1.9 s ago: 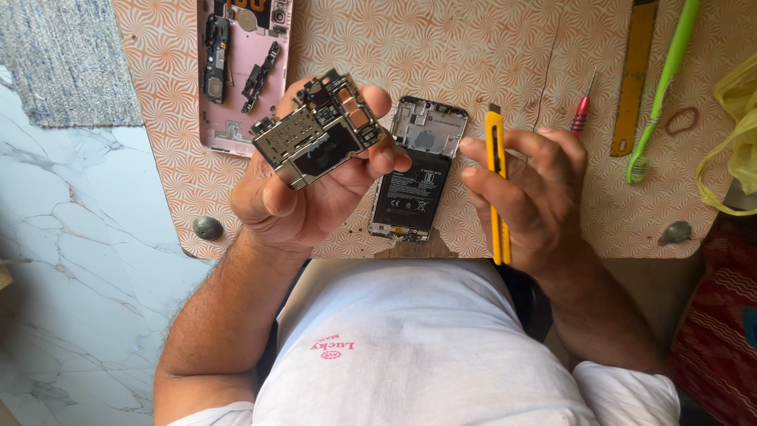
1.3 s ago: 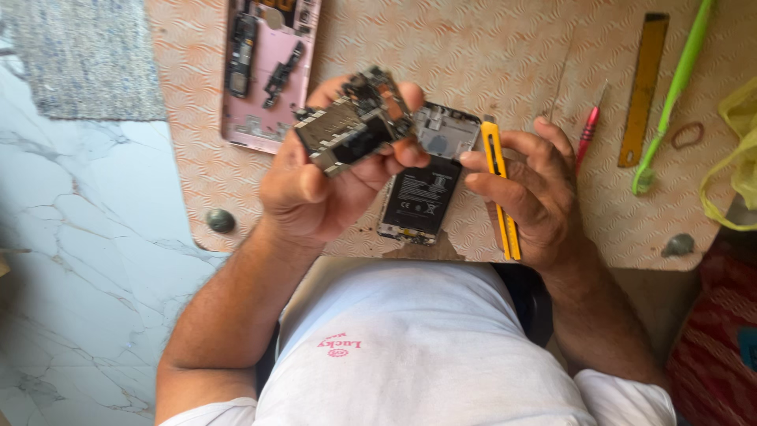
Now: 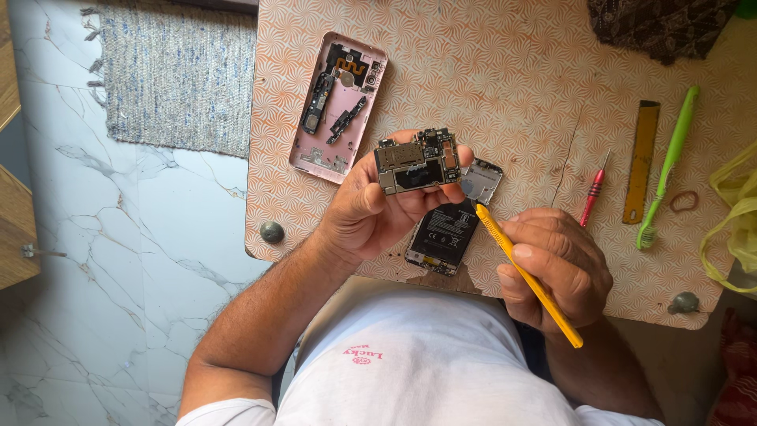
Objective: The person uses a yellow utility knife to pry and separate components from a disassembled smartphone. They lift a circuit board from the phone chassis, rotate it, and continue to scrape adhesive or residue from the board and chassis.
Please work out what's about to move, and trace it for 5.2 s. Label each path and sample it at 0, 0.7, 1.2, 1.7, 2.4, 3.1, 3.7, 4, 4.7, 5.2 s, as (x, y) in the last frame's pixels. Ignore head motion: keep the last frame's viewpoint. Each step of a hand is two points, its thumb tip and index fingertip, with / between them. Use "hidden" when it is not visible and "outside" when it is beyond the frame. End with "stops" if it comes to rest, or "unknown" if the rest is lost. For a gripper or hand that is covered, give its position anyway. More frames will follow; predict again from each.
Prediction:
smartphone circuit board: (416, 162) (434, 179) (436, 183) (435, 190) (474, 212) (484, 214) (481, 209) (480, 192) (472, 193) (472, 194)
yellow utility knife: (528, 275) (570, 291) (581, 293) (580, 295) (562, 245) (594, 209) (591, 206) (600, 189) (563, 209) (563, 214)
left hand: (367, 197)/(429, 148) (399, 219)/(440, 159) (399, 232)/(444, 158) (403, 244)/(448, 152) (483, 246)/(461, 173) (469, 238)/(472, 172) (464, 235)/(465, 172) (461, 216)/(459, 160) (449, 197)/(461, 156) (448, 199)/(460, 157)
right hand: (500, 267)/(528, 250) (547, 289)/(567, 259) (572, 299)/(550, 255) (572, 296)/(542, 252) (488, 242)/(509, 202) (518, 215)/(524, 197) (518, 213)/(520, 188) (519, 198)/(526, 181) (501, 205)/(510, 184) (500, 208)/(511, 190)

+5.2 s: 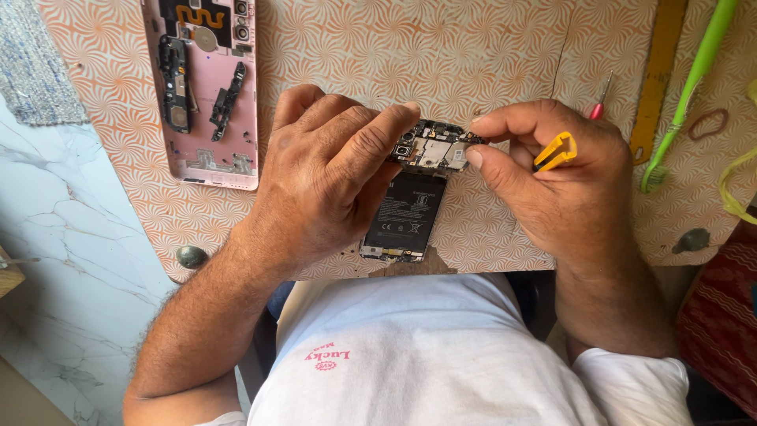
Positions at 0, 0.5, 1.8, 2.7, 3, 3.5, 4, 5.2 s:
smartphone circuit board: (434, 147) (435, 143) (388, 161) (367, 151) (364, 149) (362, 126) (372, 119) (382, 149)
yellow utility knife: (552, 154) (561, 140) (677, 182) (651, 154) (637, 134) (609, 124) (600, 135) (570, 219)
left hand: (404, 159)/(405, 108) (396, 164)/(404, 99) (358, 238)/(412, 105) (285, 190)/(410, 108) (282, 190)/(409, 103) (288, 170)/(406, 80) (298, 161)/(412, 78) (301, 180)/(419, 97)
right hand: (473, 154)/(485, 130) (474, 146)/(485, 122) (722, 159)/(597, 123) (611, 151)/(630, 107) (615, 126)/(639, 73) (577, 92)/(602, 64) (559, 102)/(591, 84) (542, 191)/(574, 182)

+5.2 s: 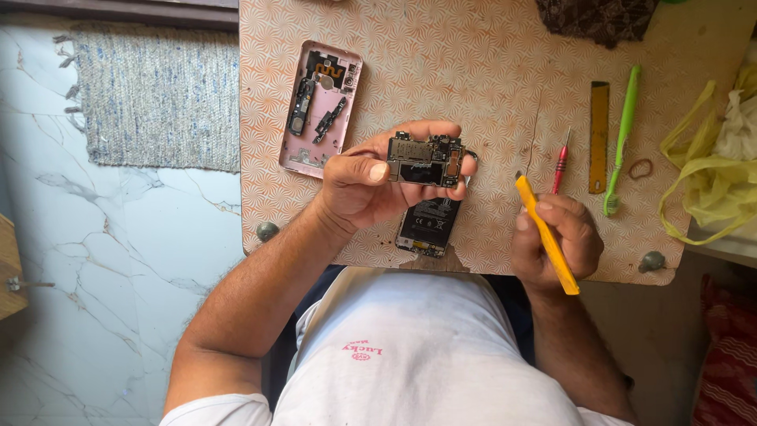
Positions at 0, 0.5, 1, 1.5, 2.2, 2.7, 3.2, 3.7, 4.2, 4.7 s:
smartphone circuit board: (426, 160) (427, 163) (432, 165) (441, 158) (442, 129) (439, 141) (444, 183) (443, 182) (441, 174) (439, 166)
yellow utility knife: (548, 233) (554, 225) (548, 221) (549, 214) (562, 201) (571, 217) (564, 232) (548, 231) (580, 250) (503, 270)
left hand: (377, 172)/(448, 135) (379, 170)/(451, 135) (382, 177)/(457, 141) (402, 166)/(464, 131) (405, 93)/(474, 105) (404, 114)/(474, 120) (399, 160)/(477, 164) (398, 160)/(474, 159) (395, 154)/(473, 149) (391, 148)/(468, 142)
right hand: (527, 214)/(547, 206) (531, 207)/(550, 200) (535, 208)/(557, 189) (536, 202)/(552, 185) (547, 184)/(560, 176) (543, 197)/(553, 186) (531, 226)/(551, 211) (525, 223)/(542, 210) (559, 244)/(583, 227) (476, 263)/(490, 255)

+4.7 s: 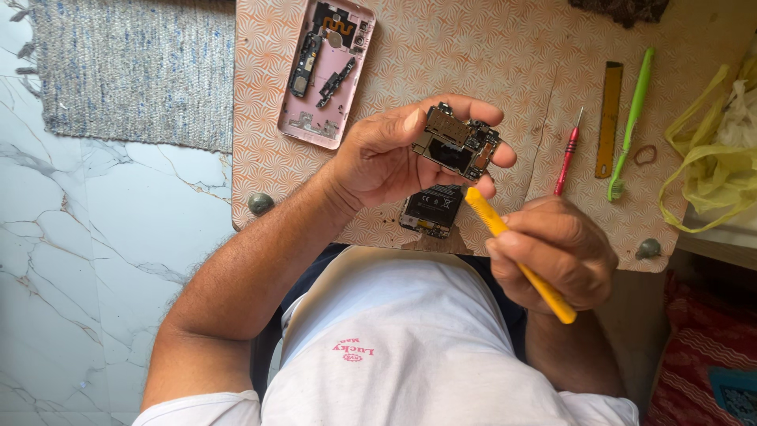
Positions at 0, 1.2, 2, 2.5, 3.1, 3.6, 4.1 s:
smartphone circuit board: (457, 142) (454, 138) (453, 138) (471, 152) (496, 165) stops
yellow utility knife: (520, 254) (555, 259) (550, 258) (571, 196) (581, 165) (594, 168) (589, 168)
left hand: (409, 118)/(485, 118) (409, 107)/(483, 116) (410, 107)/(481, 116) (484, 204)/(469, 98) (473, 190)/(498, 116) (474, 194)/(490, 128) (473, 196)/(487, 125)
right hand: (490, 247)/(507, 238) (536, 248)/(554, 236) (532, 247)/(548, 235) (532, 200)/(542, 175) (532, 174)/(557, 163) (512, 205)/(573, 161) (506, 199)/(563, 167)

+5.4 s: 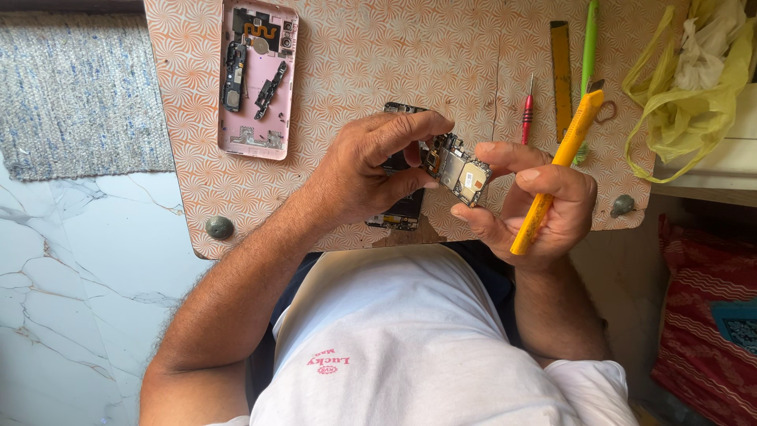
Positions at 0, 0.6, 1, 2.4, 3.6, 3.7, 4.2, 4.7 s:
yellow utility knife: (557, 169) (557, 166) (557, 168) (549, 205) (556, 177) (556, 177) (553, 173) (515, 166)
left hand: (438, 187)/(446, 125) (438, 193)/(450, 129) (438, 194)/(452, 127) (441, 173)/(447, 132) (440, 189)/(452, 122) (439, 189)/(453, 122) (442, 197)/(448, 123) (442, 211)/(441, 132)
right hand: (464, 216)/(528, 178) (463, 215)/(530, 174) (463, 218)/(529, 176) (466, 218)/(510, 208) (474, 206)/(535, 178) (473, 205)/(534, 177) (473, 207)/(532, 174) (463, 213)/(501, 162)

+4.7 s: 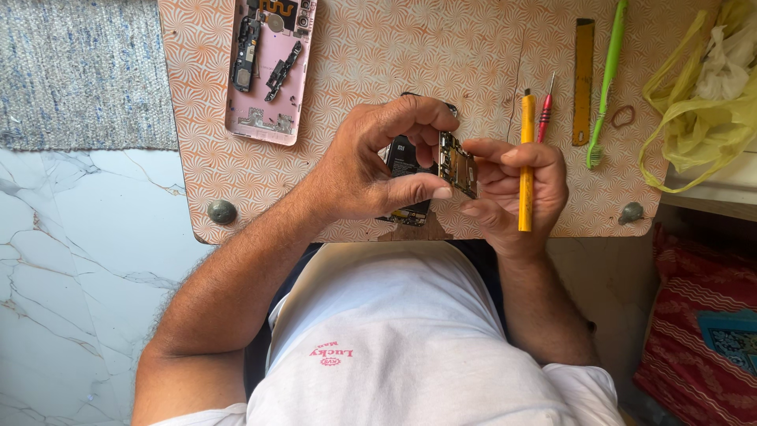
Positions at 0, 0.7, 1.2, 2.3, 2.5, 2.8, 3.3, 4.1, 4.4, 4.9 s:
smartphone circuit board: (458, 166) (467, 154) (439, 159) (440, 151) (412, 150) (381, 158) (377, 158) (402, 150) stops
yellow utility knife: (526, 161) (557, 185) (539, 193) (539, 205) (497, 194) (510, 219) (510, 243) (501, 216) (495, 204) (497, 197)
left hand: (451, 204)/(453, 123) (437, 189)/(462, 105) (417, 188)/(448, 120) (408, 179)/(450, 118) (397, 105)/(425, 117) (386, 117)/(404, 121) (395, 120)/(404, 118) (423, 109)/(424, 110) stops
right hand: (471, 207)/(513, 157) (465, 200)/(529, 181) (438, 208)/(505, 188) (436, 190)/(498, 195) (399, 194)/(457, 186) (464, 261)/(492, 216) (504, 275)/(500, 226) (482, 210)/(503, 195) (476, 194)/(496, 185) (477, 190)/(495, 179)

